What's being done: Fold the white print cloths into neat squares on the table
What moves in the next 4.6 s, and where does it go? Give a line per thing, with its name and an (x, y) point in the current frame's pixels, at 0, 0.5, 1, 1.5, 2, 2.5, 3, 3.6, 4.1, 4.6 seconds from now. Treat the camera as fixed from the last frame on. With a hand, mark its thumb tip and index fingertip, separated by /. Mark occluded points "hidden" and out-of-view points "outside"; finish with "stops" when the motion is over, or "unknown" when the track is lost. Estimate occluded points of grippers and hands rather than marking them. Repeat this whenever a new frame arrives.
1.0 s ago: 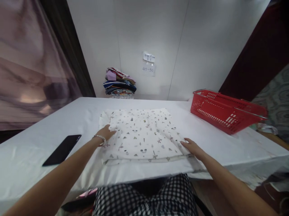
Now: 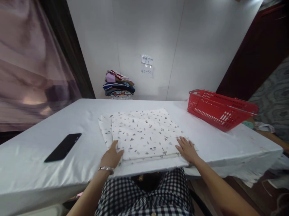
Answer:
white printed cloth: (142, 132) (150, 132) (150, 133) (151, 133) (144, 135) (139, 137) (134, 137) (133, 135) (136, 135) (129, 137)
left hand: (121, 150)/(116, 142) (125, 141)/(121, 134) (132, 149)/(130, 141) (133, 142)/(132, 139) (72, 165)/(76, 157) (71, 167)/(72, 166) (70, 170)/(74, 168) (69, 170)/(76, 167) (69, 167)/(72, 171) (63, 154)/(69, 149)
right hand: (177, 147)/(177, 140) (136, 159)/(138, 139) (166, 128)/(163, 126) (170, 130)/(168, 127) (168, 130)/(167, 128) (144, 121)/(148, 119) (79, 167)/(72, 170) (75, 170)/(66, 170) (78, 178)/(66, 178) (173, 151)/(167, 141)

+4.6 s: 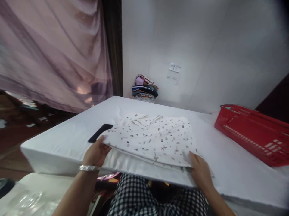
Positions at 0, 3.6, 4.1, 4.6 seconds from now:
white printed cloth: (154, 138) (170, 133) (166, 139) (169, 135)
left hand: (104, 138)/(109, 135) (144, 145)/(144, 137) unknown
right hand: (196, 167)/(190, 153) (191, 132)/(191, 124) (190, 122)/(194, 121) (191, 123)/(196, 122)

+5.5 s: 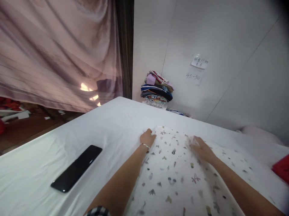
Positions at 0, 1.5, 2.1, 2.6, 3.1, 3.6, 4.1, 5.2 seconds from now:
white printed cloth: (185, 171) (179, 169) (180, 173) (181, 169) stops
left hand: (154, 135)/(151, 134) (158, 129)/(157, 132) (161, 135)/(160, 129) (159, 135)/(162, 129) (159, 135)/(162, 128) (166, 133)/(164, 138) (166, 133)/(169, 132) (157, 130)/(159, 132)
right hand: (192, 145)/(194, 137) (174, 136)/(169, 131) (176, 145)/(170, 143) (171, 130)/(171, 132) (166, 129)/(166, 129) (171, 135)/(172, 134) (175, 132)/(174, 133) (173, 138)/(171, 137)

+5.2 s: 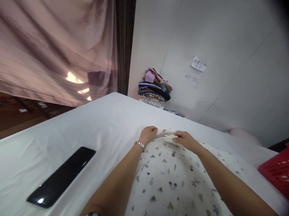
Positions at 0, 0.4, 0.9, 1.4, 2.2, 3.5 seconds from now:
left hand: (157, 131)/(158, 132) (153, 137)/(151, 135) (162, 136)/(162, 130) (166, 144)/(161, 141) (169, 134)/(167, 124) (169, 135)/(170, 122)
right hand: (174, 140)/(172, 139) (180, 153)/(175, 155) (174, 143)/(170, 143) (174, 150)/(169, 153) (177, 143)/(171, 143) (178, 136)/(175, 135)

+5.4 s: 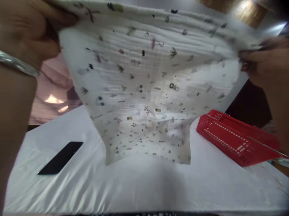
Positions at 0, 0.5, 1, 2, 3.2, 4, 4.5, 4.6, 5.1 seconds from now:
white printed cloth: hidden (146, 117) (155, 101) (150, 147) (150, 145) (147, 142) (148, 141) (148, 140) (148, 138)

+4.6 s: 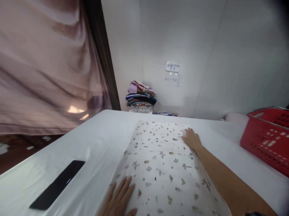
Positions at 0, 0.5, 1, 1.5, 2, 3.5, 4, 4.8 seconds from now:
white printed cloth: (162, 157) (162, 155) (162, 157) (163, 169) (166, 183) (162, 183) (162, 182) (163, 180)
left hand: (131, 210)/(136, 186) (132, 211)/(136, 186) (133, 213)/(136, 187) (136, 206)/(137, 183) outside outside outside outside
right hand: (185, 136)/(187, 132) (173, 131)/(177, 128) (163, 134)/(166, 130) (207, 204)/(203, 184) outside outside outside outside

